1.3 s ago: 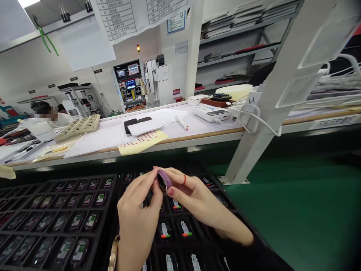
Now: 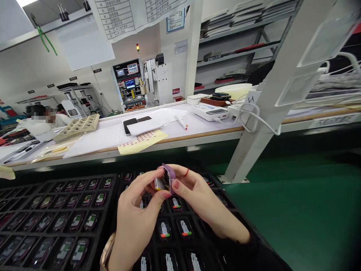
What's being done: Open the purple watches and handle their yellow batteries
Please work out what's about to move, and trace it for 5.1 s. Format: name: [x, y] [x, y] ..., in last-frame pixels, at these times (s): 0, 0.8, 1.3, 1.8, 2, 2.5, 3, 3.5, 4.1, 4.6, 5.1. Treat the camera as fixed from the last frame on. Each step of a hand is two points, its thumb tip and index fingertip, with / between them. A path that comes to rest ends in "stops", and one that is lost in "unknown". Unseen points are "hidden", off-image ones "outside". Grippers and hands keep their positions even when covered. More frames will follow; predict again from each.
left hand: [166, 188]/[164, 171] [158, 177]/[159, 168] [158, 179]/[162, 172] [156, 178]/[161, 172] [157, 178]/[160, 173] [159, 177]/[158, 171] [159, 180]/[162, 179] [157, 181]/[166, 182] [157, 182]/[166, 180] [153, 178]/[160, 180] [154, 181]/[164, 186]
right hand: [169, 180]/[158, 171] [165, 187]/[157, 158] [171, 176]/[164, 159] [175, 177]/[162, 161] [171, 179]/[162, 161] [163, 187]/[160, 158] [175, 179]/[157, 170] [172, 174]/[158, 192] [169, 174]/[159, 188] [170, 171]/[159, 185] [173, 173]/[162, 191]

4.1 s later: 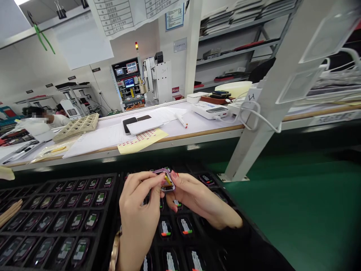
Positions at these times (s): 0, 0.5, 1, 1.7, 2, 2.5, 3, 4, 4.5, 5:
left hand: [158, 181]/[166, 179] [154, 177]/[161, 179] [155, 180]/[165, 185] [154, 181]/[164, 182] [156, 183]/[166, 179] [160, 179]/[162, 180] [162, 178]/[154, 174] [159, 179]/[156, 167] [161, 177]/[158, 165] [162, 178]/[159, 166]
right hand: [170, 173]/[159, 187] [170, 170]/[159, 184] [174, 171]/[163, 190] [169, 173]/[158, 189] [168, 173]/[156, 185] [170, 173]/[160, 189] [172, 173]/[156, 186] [173, 176]/[153, 180] [171, 175]/[156, 189] [169, 180]/[152, 179]

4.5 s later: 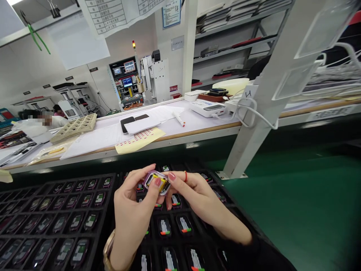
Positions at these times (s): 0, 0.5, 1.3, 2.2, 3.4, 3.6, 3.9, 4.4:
purple watch with yellow battery: [157, 182] [158, 183] [159, 183] [158, 179] [174, 180] [175, 181] [172, 179] [171, 178]
left hand: [157, 177]/[154, 165] [159, 177]/[156, 166] [161, 180]/[158, 167] [153, 178]/[154, 168] [171, 189]/[165, 186] [171, 186]/[165, 183] [169, 185]/[162, 180] [170, 186]/[161, 183]
right hand: [167, 174]/[152, 189] [165, 180]/[148, 179] [167, 183]/[150, 181] [166, 186]/[151, 178] [175, 177]/[170, 174] [178, 180]/[168, 174] [177, 180]/[165, 167] [173, 177]/[162, 160]

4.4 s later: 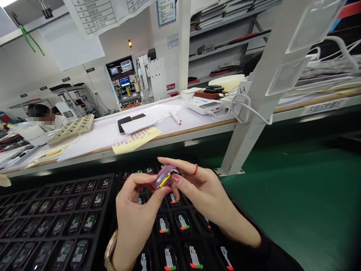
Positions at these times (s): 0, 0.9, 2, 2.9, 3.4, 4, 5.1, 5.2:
purple watch with yellow battery: [165, 177] [167, 178] [164, 176] [164, 168] [166, 163] [158, 169] stops
left hand: [165, 185]/[156, 182] [166, 186]/[159, 187] [164, 184]/[157, 181] [158, 179]/[161, 165] [162, 179]/[163, 177] [158, 175]/[160, 162] [162, 176]/[161, 160] [162, 176]/[161, 160]
right hand: [168, 176]/[157, 160] [168, 174]/[158, 163] [166, 176]/[158, 161] [162, 170]/[159, 165] [168, 158]/[164, 156] [167, 164]/[167, 164] [163, 169]/[164, 172] [164, 169]/[165, 173]

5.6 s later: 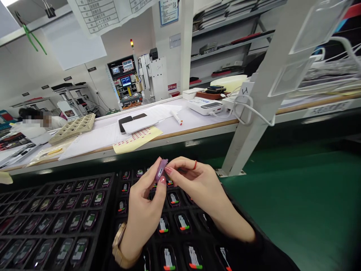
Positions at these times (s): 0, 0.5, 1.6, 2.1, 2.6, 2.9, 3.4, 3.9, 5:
purple watch with yellow battery: [161, 170] [160, 169] [161, 170] [159, 171] [158, 173] [157, 178] [156, 180] [157, 179] [156, 172]
left hand: [164, 177]/[162, 159] [162, 174]/[161, 160] [160, 171]/[160, 160] [156, 170]/[159, 160] [154, 172]/[156, 159] [155, 169]/[157, 161] [156, 170]/[158, 164] [156, 171]/[160, 161] [157, 173]/[156, 164]
right hand: [165, 170]/[166, 173] [166, 169]/[166, 173] [169, 168]/[166, 171] [169, 169]/[167, 171] [167, 167]/[167, 172] [165, 174]/[161, 177] [163, 175]/[159, 180] [166, 173]/[162, 176] [166, 173]/[160, 180]

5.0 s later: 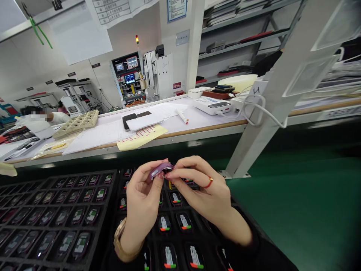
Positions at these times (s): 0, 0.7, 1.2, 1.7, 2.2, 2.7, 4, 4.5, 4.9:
purple watch with yellow battery: [162, 170] [163, 173] [167, 177] [166, 175] [170, 177] [155, 168] stops
purple watch with yellow battery: hidden hidden hidden hidden hidden hidden [235, 243] [233, 243] [230, 235]
left hand: [163, 171]/[163, 162] [167, 173]/[167, 163] [154, 167]/[168, 160] [157, 165]/[168, 158] [158, 165]/[171, 161] [148, 163]/[156, 157] [152, 168]/[155, 155] [156, 169]/[157, 155] [155, 169]/[157, 155]
right hand: [172, 172]/[167, 178] [170, 172]/[170, 178] [176, 164]/[175, 168] [173, 165]/[169, 157] [176, 160]/[170, 161] [215, 222]/[214, 228] [252, 262]/[216, 220] [253, 260]/[216, 219] [245, 253]/[222, 216]

